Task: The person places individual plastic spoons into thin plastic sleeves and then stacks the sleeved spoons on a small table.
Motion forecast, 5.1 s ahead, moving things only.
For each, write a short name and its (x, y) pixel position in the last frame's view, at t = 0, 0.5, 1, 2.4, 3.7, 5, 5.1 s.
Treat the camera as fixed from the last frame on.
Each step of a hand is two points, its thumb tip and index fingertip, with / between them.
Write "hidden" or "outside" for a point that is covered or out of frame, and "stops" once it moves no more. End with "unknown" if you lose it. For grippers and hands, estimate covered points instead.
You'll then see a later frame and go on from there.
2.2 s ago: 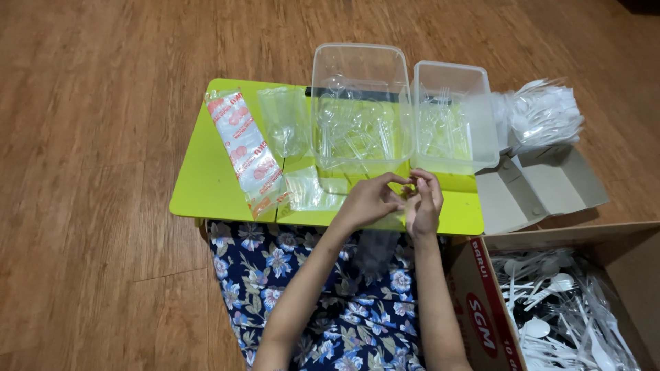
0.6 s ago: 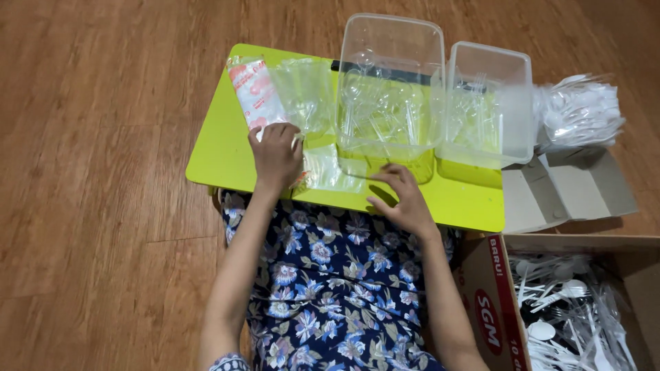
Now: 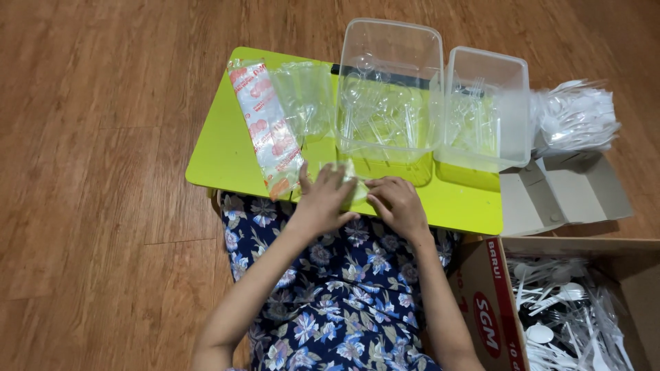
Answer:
clear plastic sleeve: (349, 180) (420, 239) (417, 215) (408, 206) (418, 212) (407, 217) (410, 217)
clear plastic fork: hidden hidden hidden hidden (489, 114) (475, 186) (476, 185)
left hand: (357, 220)/(354, 182) (428, 224)/(428, 217) (424, 185)/(421, 177) (410, 187)/(423, 169) (416, 193)/(421, 185) (416, 198)/(420, 188) (418, 196)/(425, 184)
right hand: (364, 197)/(367, 195) (428, 177)/(422, 186) (460, 145)/(462, 152) (461, 136)/(466, 136) (486, 116)/(488, 116) (459, 177)/(455, 172) (460, 178)/(453, 172)

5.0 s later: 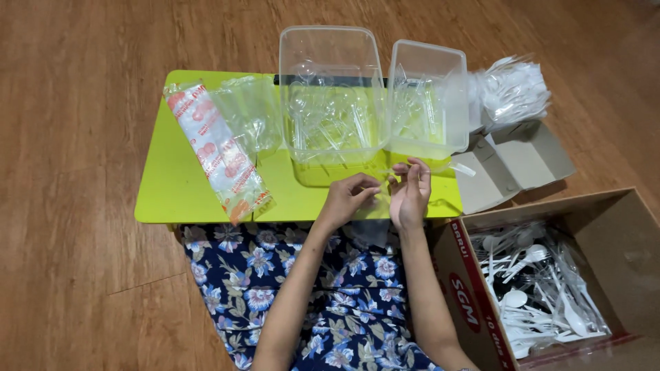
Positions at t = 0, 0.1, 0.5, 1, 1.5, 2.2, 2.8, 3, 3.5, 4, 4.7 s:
clear plastic sleeve: (370, 214) (373, 214) (372, 216) (371, 217) (370, 218) (370, 217) (368, 217) (368, 217) (368, 224) (366, 246) (383, 244)
clear plastic fork: (433, 170) (434, 169) (420, 170) (400, 166) (386, 186) hidden hidden hidden hidden hidden hidden
clear plastic spoon: hidden hidden hidden hidden hidden hidden hidden (329, 116) (402, 139) (392, 189) (393, 198)
left hand: (380, 191)/(383, 181) (381, 189)/(387, 177) (383, 197)/(385, 192) (385, 200)/(387, 193) (378, 202)/(383, 194) (378, 195)/(380, 187) (377, 194)/(380, 184) (375, 194)/(379, 186) (380, 199)/(382, 191) (382, 207)/(386, 201) (387, 207)/(385, 200)
right hand: (417, 164)/(412, 160) (418, 165)/(411, 160) (424, 167)/(410, 162) (399, 166)/(380, 170) (383, 176)/(382, 162) (367, 146)/(373, 138) (324, 130)/(331, 135) (329, 124)/(340, 145) (401, 136)/(413, 110) (403, 170)/(397, 160) (396, 171)/(396, 161)

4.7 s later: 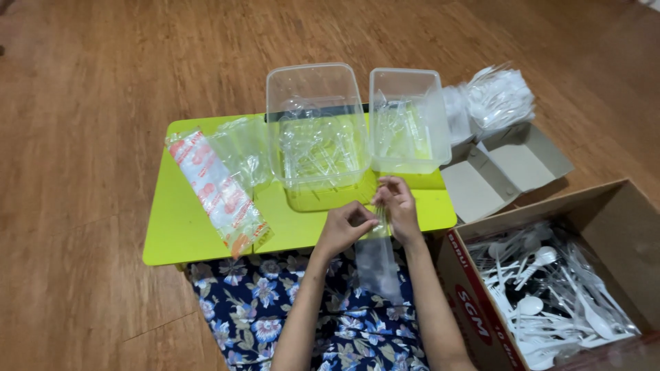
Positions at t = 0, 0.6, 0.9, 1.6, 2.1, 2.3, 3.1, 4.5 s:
clear plastic sleeve: (377, 260) (382, 265) (383, 277) (377, 268) (381, 263) (381, 263) (305, 218) (242, 154)
clear plastic spoon: (383, 214) (386, 216) (385, 216) (371, 217) (376, 243) hidden hidden hidden
left hand: (376, 223)/(374, 217) (379, 225)/(374, 216) (379, 228)/(365, 182) (378, 233)/(367, 180) (377, 234)/(369, 185) (376, 236)/(367, 187) (296, 212)/(291, 166) (241, 204)/(238, 199)
right hand: (381, 188)/(381, 179) (386, 188)/(378, 181) (383, 194)/(398, 167) (369, 208)/(369, 187) (366, 216)/(361, 229) (393, 196)/(368, 200) (388, 195)/(374, 195) (261, 250)/(257, 239)

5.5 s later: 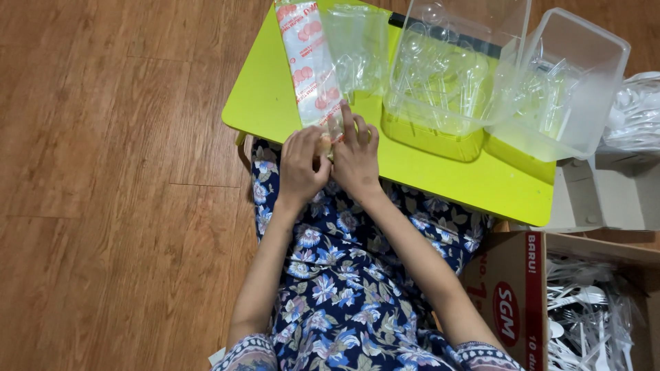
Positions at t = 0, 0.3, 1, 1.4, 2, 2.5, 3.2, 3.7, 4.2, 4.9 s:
clear plastic sleeve: hidden (327, 174) (427, 197) (465, 191) (446, 190) (439, 193) (458, 206) (465, 204) (458, 206) (456, 205)
clear plastic fork: hidden hidden hidden hidden hidden (558, 99) (522, 172) (538, 162) (501, 164) (483, 182)
left hand: (326, 153)/(327, 131) (323, 154)/(320, 123) (436, 202)/(433, 146) (449, 154)/(448, 147) (460, 152)/(449, 157) (462, 164)/(468, 157) (475, 178)/(481, 166) (476, 180)/(472, 169) (481, 178)/(478, 167) (480, 176)/(480, 160)
right hand: (331, 148)/(332, 120) (335, 164)/(334, 160) (420, 178)/(424, 171) (550, 119)/(564, 116) (540, 117)/(548, 107) (561, 99)/(568, 98) (503, 164)/(501, 167) (510, 162)/(495, 169) (495, 167)/(484, 178) (504, 164)/(506, 153)

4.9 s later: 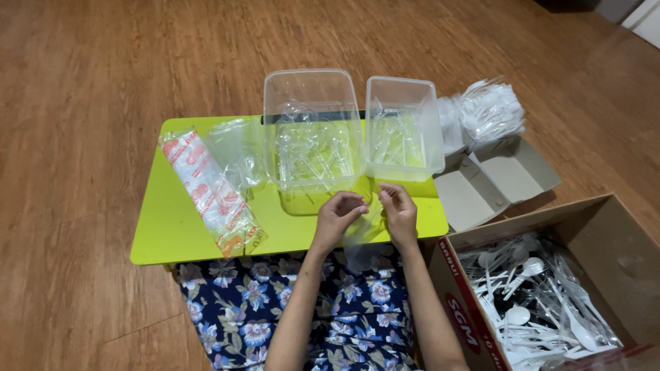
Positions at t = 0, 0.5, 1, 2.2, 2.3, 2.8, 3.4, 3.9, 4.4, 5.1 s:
clear plastic sleeve: (362, 239) (365, 229) (367, 226) (368, 238) (368, 237) (366, 241) (368, 242) (371, 243) (370, 249) (356, 252)
clear plastic spoon: hidden hidden hidden (407, 194) (403, 193) (399, 198) (398, 200) (393, 199) (377, 206) (369, 210)
left hand: (368, 208)/(363, 196) (368, 205)/(363, 193) (372, 203)/(366, 196) (373, 219)/(377, 211) (372, 217)/(375, 210) (374, 220)/(374, 214) (375, 221)/(377, 215) (378, 220)/(367, 208) (374, 223)/(363, 191) (368, 214)/(361, 195)
right hand: (382, 191)/(380, 182) (340, 137)/(343, 137) (339, 138)/(335, 104) (416, 181)/(432, 163) (412, 182)/(429, 162) (411, 184)/(427, 164) (419, 184)/(435, 165) (399, 192)/(413, 169) (376, 200)/(379, 187) (385, 198)/(377, 186)

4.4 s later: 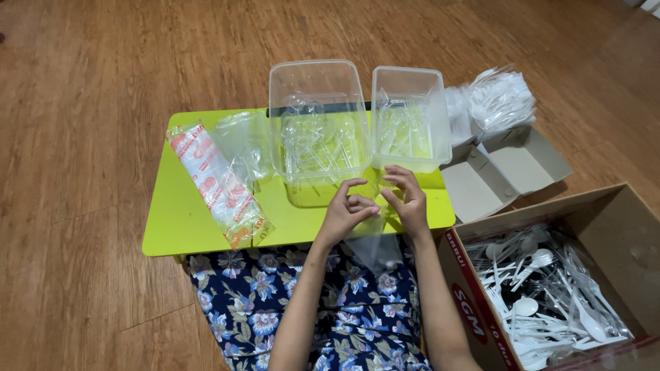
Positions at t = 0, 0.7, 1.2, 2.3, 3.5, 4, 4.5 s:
clear plastic sleeve: (374, 239) (360, 242) (354, 253) (358, 253) (317, 254) (247, 177) (232, 145)
clear plastic spoon: (381, 196) (373, 199) (372, 206) (369, 212) hidden hidden hidden
left hand: (378, 213)/(367, 181) (372, 204)/(365, 185) (373, 203)/(368, 186) (368, 202)/(366, 188) (296, 220)/(282, 190) (206, 149)/(192, 135) (173, 113)/(165, 114)
right hand: (380, 190)/(382, 176) (389, 188)/(381, 176) (378, 190)/(378, 178) (382, 191)/(376, 193) (304, 251)/(303, 206) (293, 223)/(289, 220) (298, 215)/(295, 214)

